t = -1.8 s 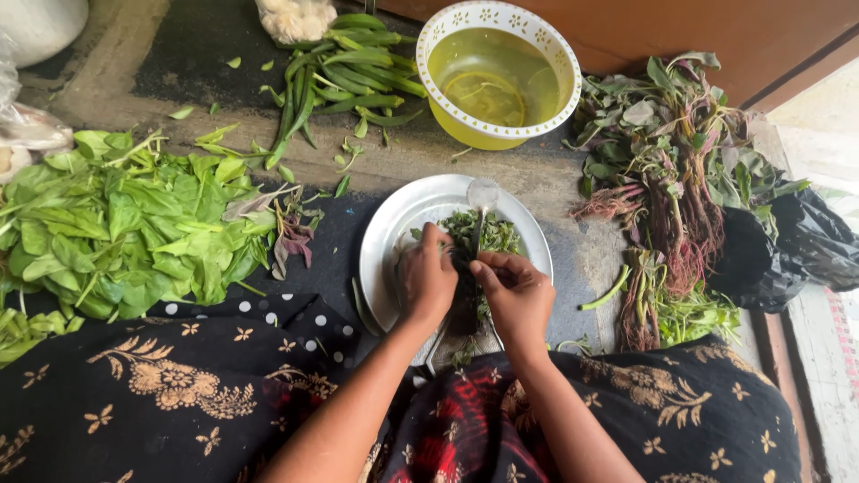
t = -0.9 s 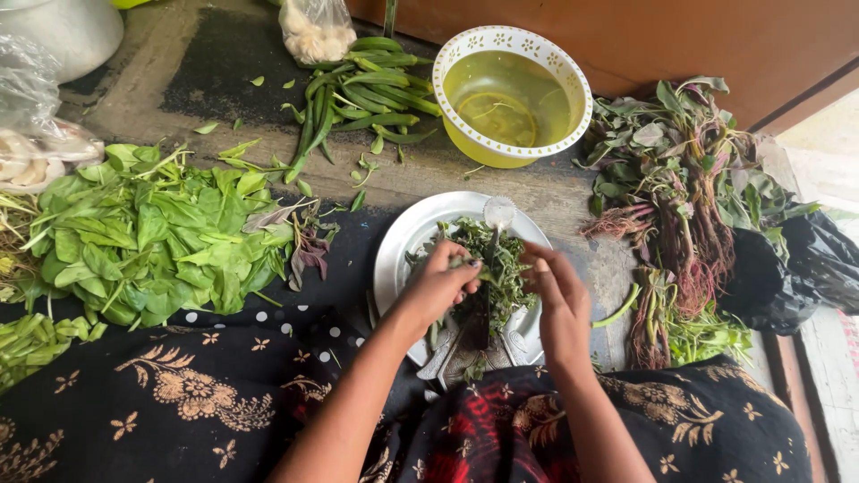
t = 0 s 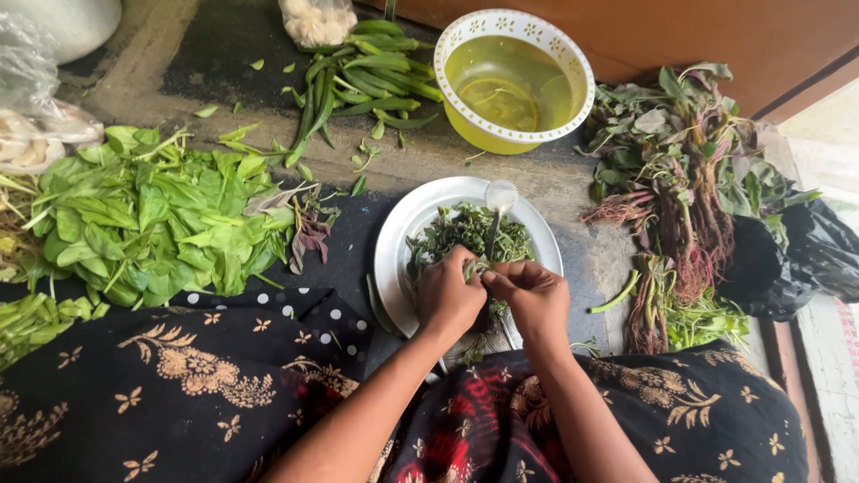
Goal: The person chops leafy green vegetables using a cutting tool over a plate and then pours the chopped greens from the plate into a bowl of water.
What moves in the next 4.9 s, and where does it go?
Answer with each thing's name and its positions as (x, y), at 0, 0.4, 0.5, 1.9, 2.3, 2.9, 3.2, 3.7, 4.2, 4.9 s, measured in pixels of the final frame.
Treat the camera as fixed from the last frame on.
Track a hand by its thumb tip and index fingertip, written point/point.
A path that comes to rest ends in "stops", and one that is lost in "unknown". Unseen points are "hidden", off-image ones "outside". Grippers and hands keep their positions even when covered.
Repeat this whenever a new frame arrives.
small bunch of dark green leaves: (474, 268) (485, 255) (482, 247) (484, 270) (485, 269) (486, 271) (487, 260) (479, 249) (492, 270) (479, 272)
left hand: (475, 273)/(474, 264) (484, 260)/(481, 246) (478, 259)/(476, 243) (479, 275)/(482, 262) (475, 274)/(477, 262) (473, 271)/(481, 265) (475, 261)/(483, 251) (466, 255)/(467, 254) (487, 267)/(487, 273) (484, 273)/(485, 262)
right hand: (490, 274)/(493, 271) (499, 262)/(503, 255) (497, 260)/(502, 254) (496, 270)/(500, 276) (497, 277)/(497, 271) (497, 265)/(499, 269) (496, 256)/(499, 259) (497, 258)/(501, 260) (484, 293)/(493, 248) (496, 277)/(500, 265)

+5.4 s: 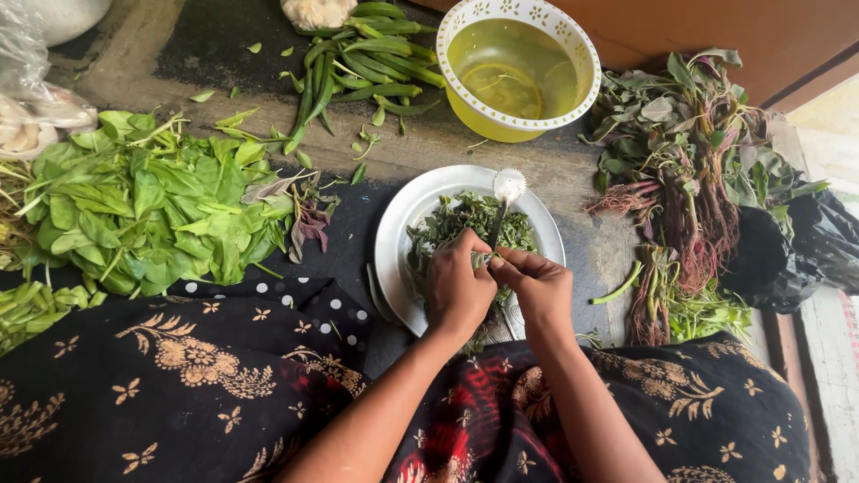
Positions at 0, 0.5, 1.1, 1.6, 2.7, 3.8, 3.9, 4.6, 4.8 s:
small bunch of dark green leaves: (483, 260) (479, 241) (463, 245) (476, 265) (472, 236) (470, 259) (471, 257) (464, 231) (464, 244)
left hand: (483, 265)/(481, 251) (476, 244)/(475, 231) (469, 245)/(468, 237) (484, 267)/(486, 265) (460, 238)/(465, 223) (474, 266)/(473, 253) (472, 262)/(474, 249) (457, 231)/(459, 220) (476, 250)/(478, 238)
right hand: (495, 263)/(498, 251) (489, 247)/(494, 236) (509, 243)/(505, 223) (497, 269)/(496, 265) (494, 252)/(496, 248) (494, 267)/(494, 262) (491, 265)/(493, 261) (497, 247)/(497, 240) (517, 250)/(515, 230)

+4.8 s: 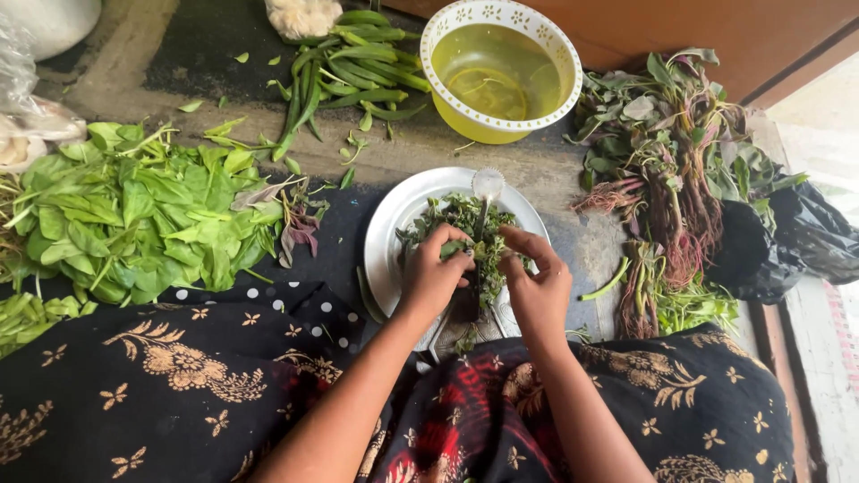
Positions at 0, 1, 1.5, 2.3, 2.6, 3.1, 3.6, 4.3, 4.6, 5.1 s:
small bunch of dark green leaves: (455, 250) (466, 268) (466, 250) (468, 268) (467, 266) (457, 236) (454, 243) (474, 262) (465, 265) (464, 269)
left hand: (467, 255)/(468, 243) (470, 270)/(470, 264) (467, 250)/(462, 242) (468, 273)/(464, 262) (467, 269)/(466, 260) (445, 232)/(447, 227) (461, 253)/(459, 241) (474, 254)/(479, 260) (473, 272)/(474, 254) (464, 270)/(468, 261)
right hand: (506, 254)/(504, 234) (486, 267)/(490, 266) (481, 259)/(485, 258) (486, 273)/(486, 267) (485, 266)/(487, 259) (485, 256)/(488, 253) (513, 238)/(515, 231) (488, 266)/(489, 259) (488, 267)/(489, 260) (484, 273)/(485, 264)

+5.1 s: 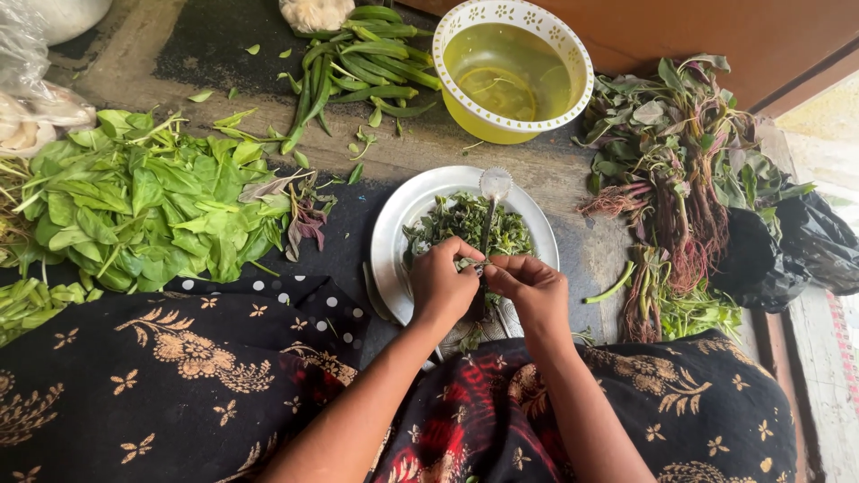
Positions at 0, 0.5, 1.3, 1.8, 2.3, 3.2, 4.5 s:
small bunch of dark green leaves: (471, 266) (475, 256) (471, 263) (476, 255) (463, 246) (472, 264) (473, 264)
left hand: (471, 266)/(476, 258) (473, 262)/(477, 253) (476, 266)/(480, 256) (476, 258)/(482, 247) (471, 247)/(472, 235) (471, 265)/(477, 256) (477, 266)/(484, 257)
right hand: (491, 270)/(492, 261) (491, 261)/(495, 253) (491, 265)/(491, 257) (491, 257)/(494, 253) (502, 247)/(510, 246) (490, 262)/(493, 260) (492, 268)/(493, 267)

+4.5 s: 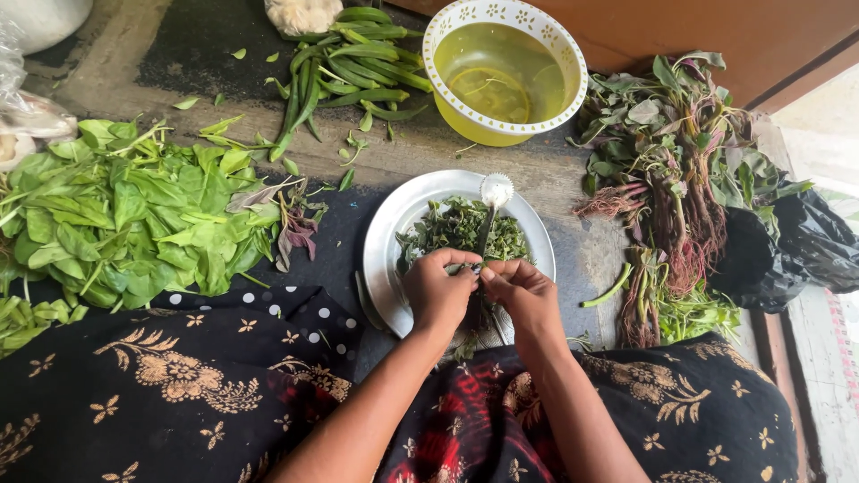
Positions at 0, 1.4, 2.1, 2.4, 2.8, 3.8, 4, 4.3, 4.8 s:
small bunch of dark green leaves: (466, 268) (462, 264) (449, 250) (462, 264) (463, 266) (474, 259) (474, 258) (465, 266) (467, 262)
left hand: (470, 271)/(477, 261) (473, 268)/(474, 259) (450, 254)/(451, 247) (482, 265)/(480, 262) (472, 268)/(471, 264) (483, 261)/(483, 260) (479, 260)/(482, 264) (468, 271)/(474, 266) (464, 266)/(469, 258)
right hand: (485, 273)/(487, 272) (487, 269)/(488, 266) (492, 261)/(490, 260) (503, 258)/(509, 250) (486, 270)/(486, 260) (493, 263)/(493, 248) (493, 267)/(491, 259) (485, 268)/(486, 264) (484, 265)/(487, 260)

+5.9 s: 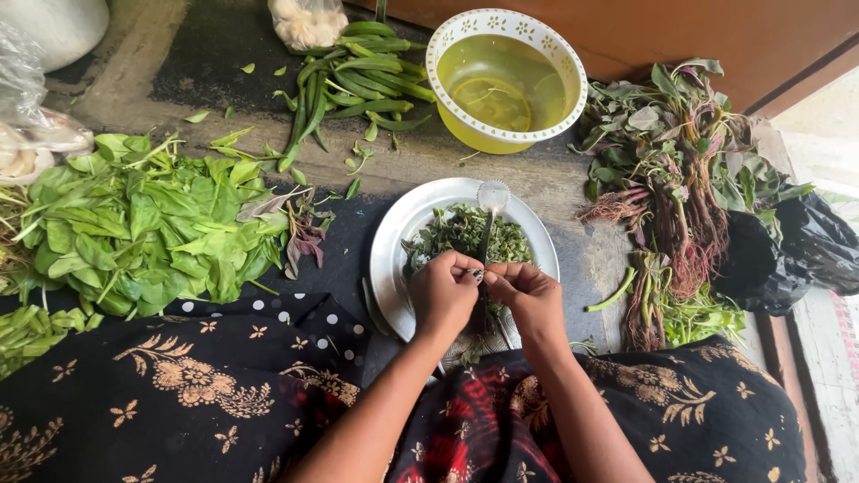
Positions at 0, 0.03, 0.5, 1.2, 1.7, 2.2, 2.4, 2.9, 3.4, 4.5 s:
small bunch of dark green leaves: (472, 274) (472, 274) (451, 257) (436, 249) (297, 202) hidden hidden hidden hidden hidden
left hand: (471, 275)/(476, 268) (470, 276)/(476, 268) (447, 256)/(453, 250) (430, 248)/(433, 235) (291, 211)/(291, 208) (306, 231)/(289, 218) (323, 236)/(320, 233) (297, 196)/(289, 186) (278, 180)/(273, 174) (382, 293)/(358, 256)
right hand: (489, 277)/(488, 272) (488, 277)/(488, 271) (488, 274)/(489, 267) (536, 262)/(532, 245) (545, 289)/(545, 281) (538, 303)/(535, 300) (541, 299)/(536, 294) (541, 294)/(534, 290) (542, 289)/(535, 285) (541, 285)/(533, 282)

